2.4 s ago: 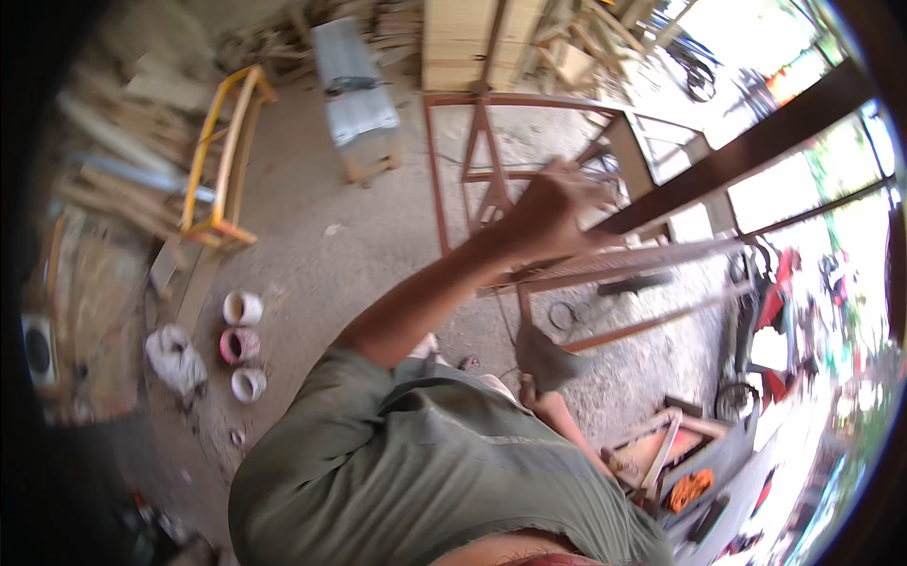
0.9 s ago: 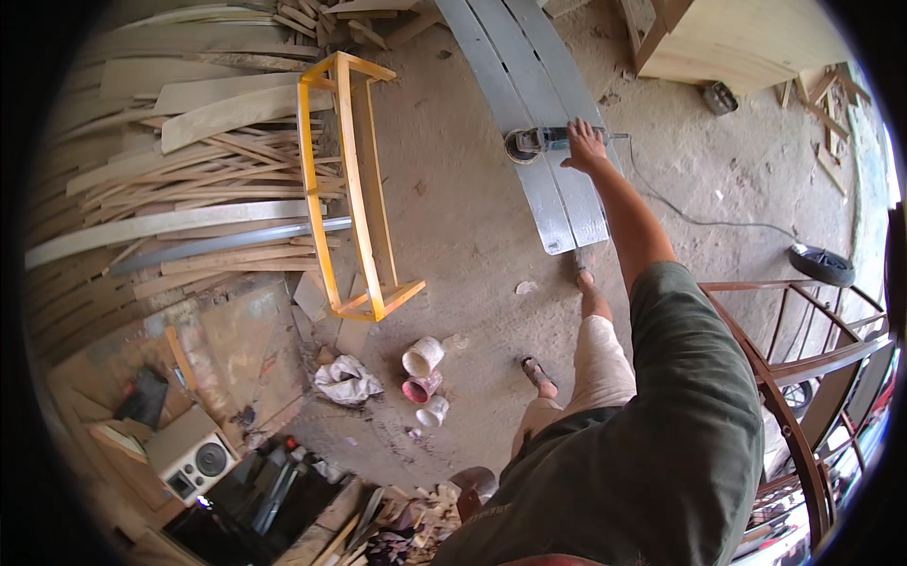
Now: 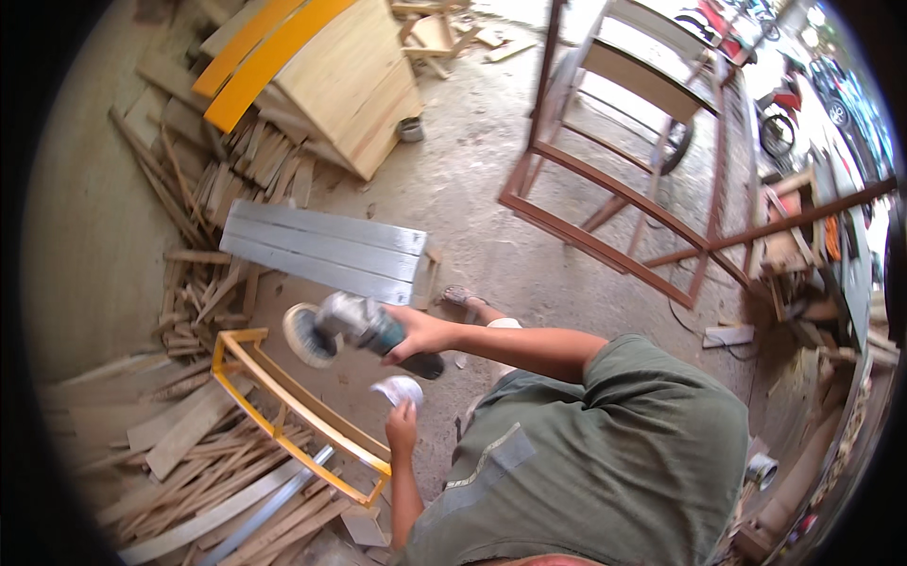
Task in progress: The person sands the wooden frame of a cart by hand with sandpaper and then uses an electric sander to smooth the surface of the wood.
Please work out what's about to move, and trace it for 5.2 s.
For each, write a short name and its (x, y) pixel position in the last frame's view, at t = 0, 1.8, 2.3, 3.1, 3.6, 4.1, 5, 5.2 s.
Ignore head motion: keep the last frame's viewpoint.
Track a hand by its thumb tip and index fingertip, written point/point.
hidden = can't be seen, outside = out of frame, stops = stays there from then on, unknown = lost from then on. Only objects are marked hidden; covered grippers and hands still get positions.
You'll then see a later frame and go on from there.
angle grinder with sanding disc: (366, 327) (385, 4) outside outside outside outside outside outside
gray sandpaper sheet: (398, 391) (400, 217) (376, 139) outside outside outside outside outside
left hand: (415, 408)/(408, 399) (393, 189)/(392, 193) (384, 120)/(382, 126) outside outside outside outside outside
right hand: (387, 363)/(368, 326) (390, 100)/(402, 72) (482, 1)/outside outside outside outside outside outside

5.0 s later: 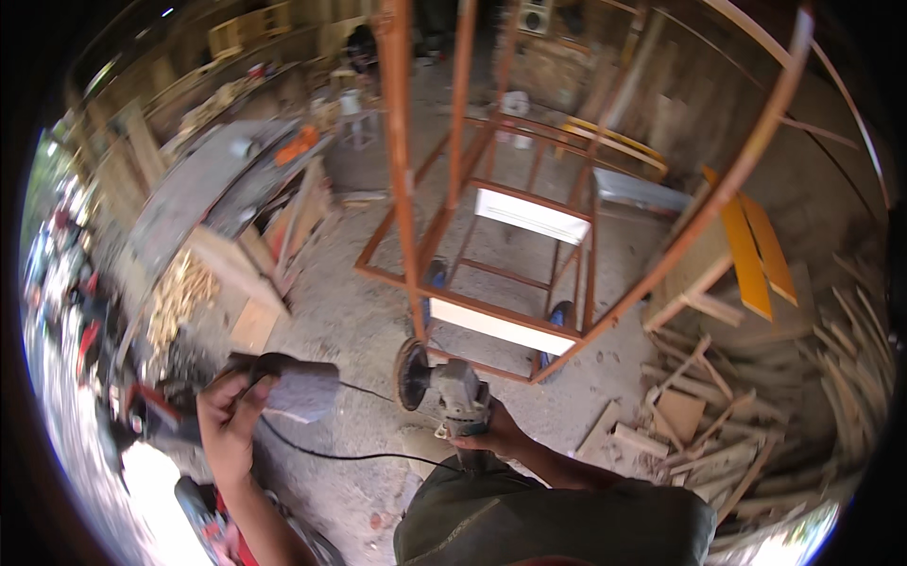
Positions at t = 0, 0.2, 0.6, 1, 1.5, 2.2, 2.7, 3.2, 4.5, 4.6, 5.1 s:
angle grinder with sanding disc: (456, 399) (423, 374) (331, 282) (315, 243) (319, 192) (389, 135) (426, 103) (451, 92) (480, 63) stops
gray sandpaper sheet: (295, 388) (262, 324) (259, 227) (275, 214) (281, 185) (327, 106) (363, 79) (425, 70) (536, 27) (533, 27) (520, 28)
left hand: (263, 386)/(268, 386) (227, 319)/(234, 318) (244, 217)/(247, 219) (272, 209)/(269, 211) (279, 177)/(277, 180) (323, 93)/(324, 100) (358, 69)/(360, 75) (427, 61)/(426, 66) (524, 28)/(536, 34) (518, 21)/(532, 28) (508, 19)/(512, 22)
right hand: (455, 445)/(449, 399) (418, 421)/(420, 372) (330, 320)/(343, 284) (310, 275)/(326, 247) (294, 206)/(321, 194) (369, 137)/(388, 139) (422, 100)/(429, 108) (450, 90)/(458, 93) (476, 58)/(483, 68) (479, 57)/(486, 66) (484, 58)/(491, 66)

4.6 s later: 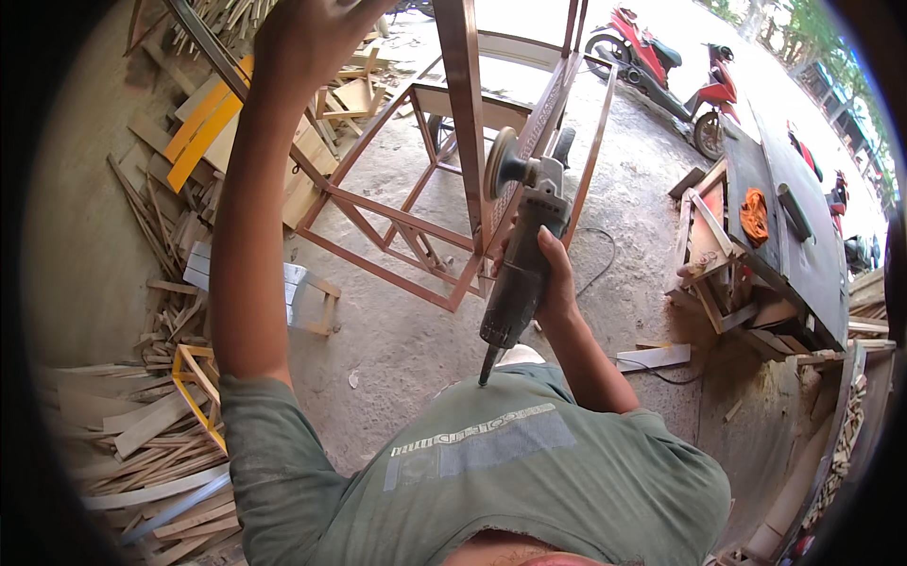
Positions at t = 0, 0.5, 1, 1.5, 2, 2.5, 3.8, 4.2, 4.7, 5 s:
angle grinder with sanding disc: (527, 241) (515, 228) (513, 231) (511, 230) (514, 225) (514, 226) (512, 246) (508, 204) (511, 244) (556, 248)
gray sandpaper sheet: (313, 47) (403, 25) (486, 19) (478, 17) (479, 20) (477, 22) (480, 28) (481, 22) (474, 39) (427, 132)
left hand: outside/(358, 18) outside outside outside outside outside outside outside (478, 20)/(448, 33) (469, 166)/(438, 145)
right hand: (548, 228)/(514, 230) (530, 211)/(499, 218) (523, 217)/(497, 223) (514, 222)/(498, 220) (521, 212)/(500, 217) (518, 215)/(499, 215) (518, 234)/(500, 233) (476, 239)/(504, 204) (487, 273)/(515, 242) (525, 275)/(547, 246)

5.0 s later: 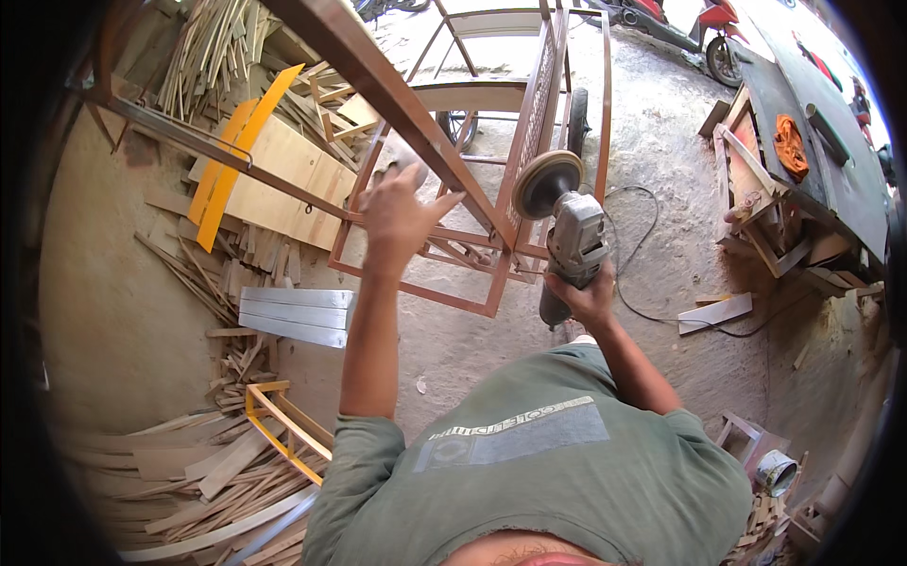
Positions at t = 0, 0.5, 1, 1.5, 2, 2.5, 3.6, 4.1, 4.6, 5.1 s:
angle grinder with sanding disc: (574, 241) (519, 217) (512, 214) (518, 214) (519, 212) (578, 210) (518, 208) (516, 202) (531, 220) (588, 210)
gray sandpaper sheet: (398, 156) (383, 39) (384, 40) (388, 38) (387, 41) (405, 173) (383, 46) (381, 48) (392, 58) (433, 239)
left hand: (453, 180)/(416, 164) (359, 22)/(350, 27) (358, 25)/(346, 38) (364, 23)/(350, 34) (358, 26)/(346, 36) (457, 192)/(430, 176) (375, 47)/(355, 58) (372, 47)/(350, 63) (381, 63)/(363, 75) (457, 253)/(436, 253)
right hand: (546, 278)/(564, 240) (510, 242)/(511, 199) (499, 247)/(508, 195) (507, 248)/(508, 198) (510, 245)/(511, 194) (562, 236)/(568, 202) (515, 250)/(512, 191) (513, 248)/(510, 184) (529, 259)/(523, 205) (605, 225)/(583, 204)

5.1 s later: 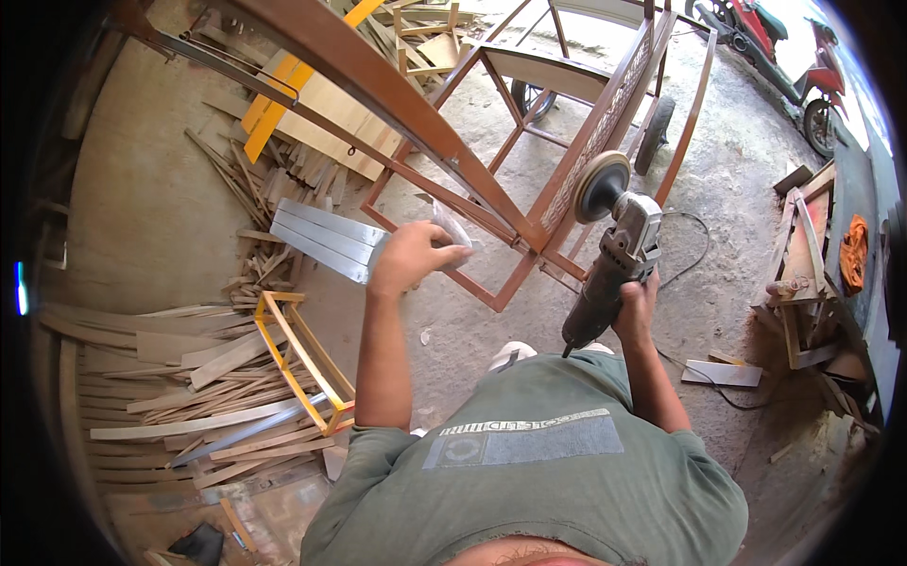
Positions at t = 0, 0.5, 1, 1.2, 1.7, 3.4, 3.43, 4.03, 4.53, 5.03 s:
angle grinder with sanding disc: (618, 255) (605, 273) (477, 290) (451, 275) (414, 253) (643, 424) (644, 423) (663, 417) (658, 427) (645, 448)
gray sandpaper sheet: (451, 231) (465, 184) (462, 156) (472, 174) (458, 165) (485, 170) (484, 165) (434, 124) (502, 173) (521, 195)
left hand: (469, 254)/(452, 244) (469, 207)/(466, 191) (485, 202)/(473, 171) (489, 221)/(481, 189) (475, 210)/(469, 180) (527, 231)/(512, 181) (527, 233)/(511, 179) (501, 182)/(472, 128) (532, 230)/(521, 181) (543, 254)/(537, 210)
right hand: (627, 281)/(616, 244) (635, 293)/(620, 262) (487, 294)/(488, 270) (452, 277)/(467, 254) (411, 252)/(431, 227) (678, 438)/(672, 413) (679, 438)/(673, 414) (696, 427)/(693, 402) (690, 441)/(686, 415) (675, 466)/(670, 440)

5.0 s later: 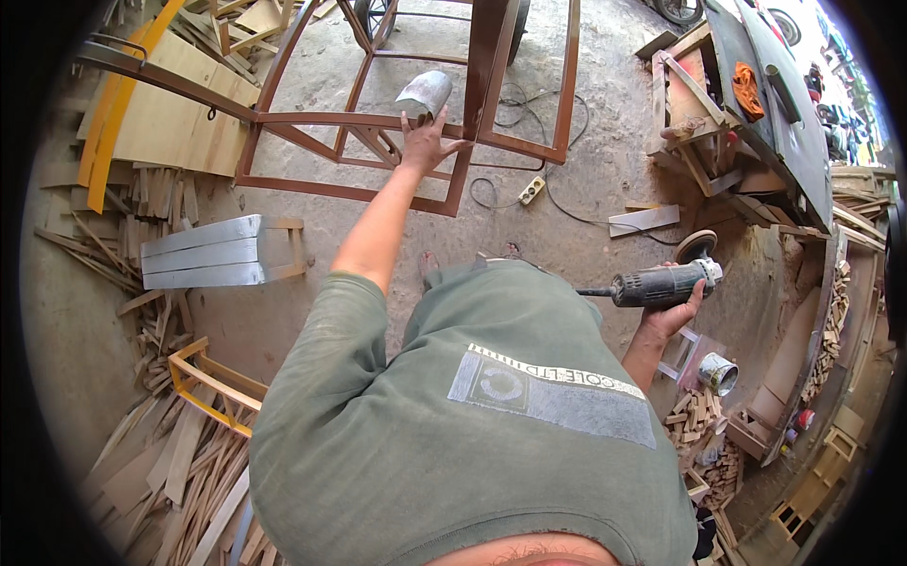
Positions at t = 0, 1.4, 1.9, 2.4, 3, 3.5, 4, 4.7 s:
angle grinder with sanding disc: (666, 283) (654, 279) (650, 276) (652, 258) (652, 223) (653, 211) (673, 177) hidden
gray sandpaper sheet: (424, 95) outside outside hidden hidden hidden hidden outside
left hand: (468, 147)/(445, 105) (518, 15)/outside unknown
right hand: (704, 283)/(683, 265) (694, 276)/(673, 262) (688, 275)/(668, 261) (689, 256)/(670, 238) (685, 215)/(667, 203) (688, 208)/(668, 194) (712, 186)/(682, 162) unknown

